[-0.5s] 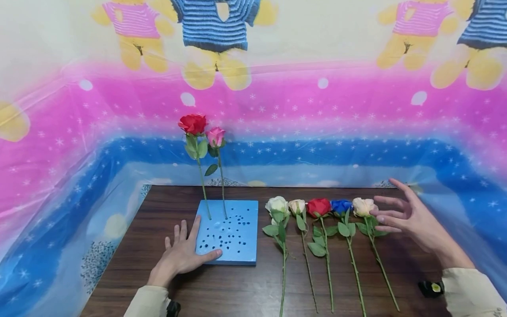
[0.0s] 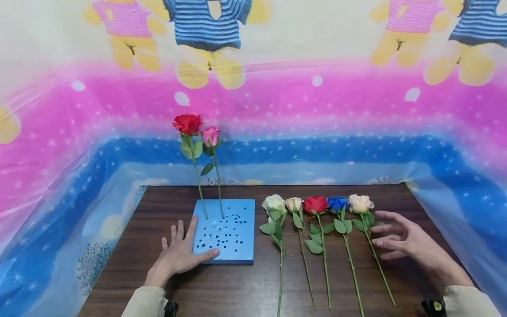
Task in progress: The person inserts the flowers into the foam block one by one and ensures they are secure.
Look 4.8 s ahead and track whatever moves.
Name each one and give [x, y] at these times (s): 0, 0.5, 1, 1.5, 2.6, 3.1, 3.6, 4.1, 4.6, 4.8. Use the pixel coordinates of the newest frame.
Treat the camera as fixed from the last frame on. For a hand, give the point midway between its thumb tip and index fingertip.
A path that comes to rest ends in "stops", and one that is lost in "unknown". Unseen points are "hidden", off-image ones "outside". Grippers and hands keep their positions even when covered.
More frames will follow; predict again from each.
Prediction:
peach rose: [368, 233] [368, 233] [368, 233] [371, 233] [383, 222] [384, 214] [380, 210] [378, 193] [359, 172] [350, 166]
right hand: [366, 222] [361, 232] [356, 238] [356, 238] [367, 223] [368, 216] [368, 213] [363, 197] [346, 180] [338, 175]

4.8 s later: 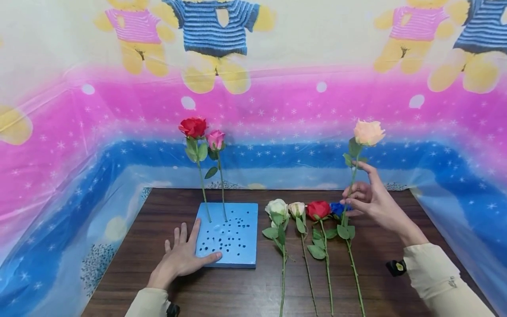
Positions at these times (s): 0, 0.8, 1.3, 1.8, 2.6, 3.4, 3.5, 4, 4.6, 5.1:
peach rose: [356, 166] [318, 158] [292, 155] [271, 161] [249, 165] [244, 169] stops
right hand: [341, 180] [306, 172] [282, 170] [262, 174] [243, 175] [239, 178] [238, 179] [238, 182] [238, 187] [241, 183]

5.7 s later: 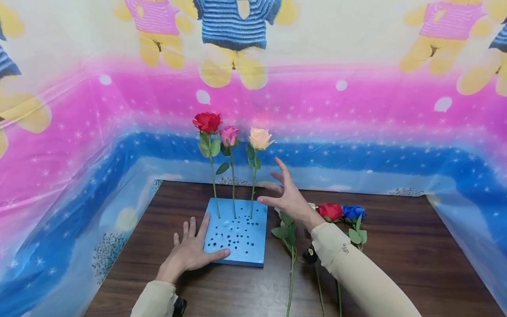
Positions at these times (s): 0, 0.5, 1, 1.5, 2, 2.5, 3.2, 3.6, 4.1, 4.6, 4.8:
blue rose: [359, 241] [359, 241] [359, 241] [359, 241] [359, 241] [359, 241] [359, 241] [359, 241] [359, 241] [380, 243] [383, 242]
right hand: [263, 176] [289, 174] [326, 177] [354, 182] [369, 200] [371, 224] [356, 245] [353, 249] [350, 253] [357, 246] [360, 245]

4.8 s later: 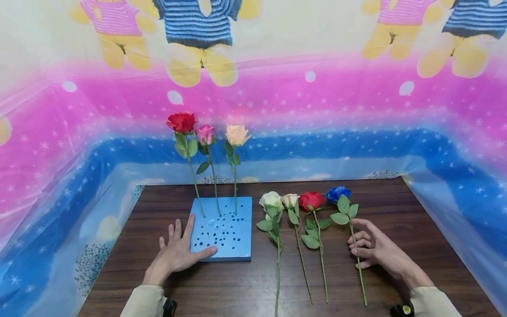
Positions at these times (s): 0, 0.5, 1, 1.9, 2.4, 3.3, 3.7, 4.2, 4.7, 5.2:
blue rose: [351, 225] [355, 219] [356, 214] [355, 195] [356, 175] [345, 157] [337, 154] [320, 153] [283, 155] [250, 160]
right hand: [341, 230] [345, 224] [343, 221] [343, 206] [342, 185] [329, 170] [321, 168] [306, 167] [273, 171] [243, 174]

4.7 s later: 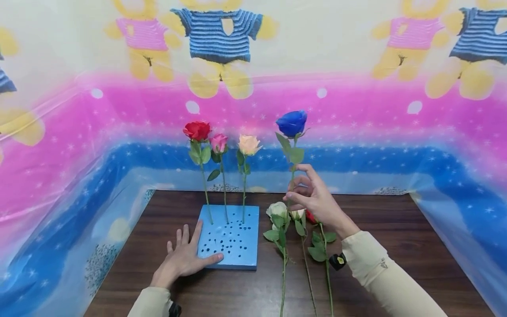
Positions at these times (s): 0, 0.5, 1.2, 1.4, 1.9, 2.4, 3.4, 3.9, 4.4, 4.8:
blue rose: [294, 165] [262, 168] [226, 177] [220, 178] [210, 183] stops
right hand: [283, 180] [254, 182] [220, 190] [214, 192] [205, 197] [204, 200] [208, 199] [216, 195] [244, 184] [278, 180]

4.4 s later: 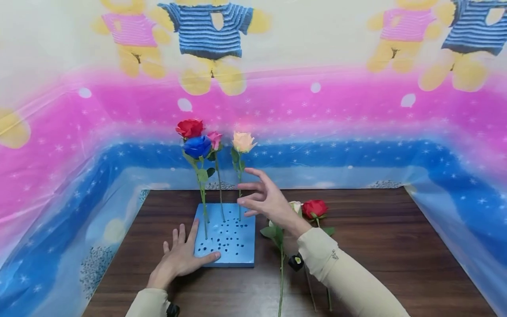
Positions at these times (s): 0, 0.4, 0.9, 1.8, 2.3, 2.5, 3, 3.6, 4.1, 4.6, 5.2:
red rose: [321, 231] [321, 231] [321, 231] [321, 231] [321, 231] [321, 231] [326, 238] [334, 232] [334, 222] [331, 199] [321, 185]
right hand: [239, 182] [273, 177] [310, 178] [320, 225] [314, 241] [312, 242] [313, 242] [320, 231] [319, 224] [317, 203] [308, 189]

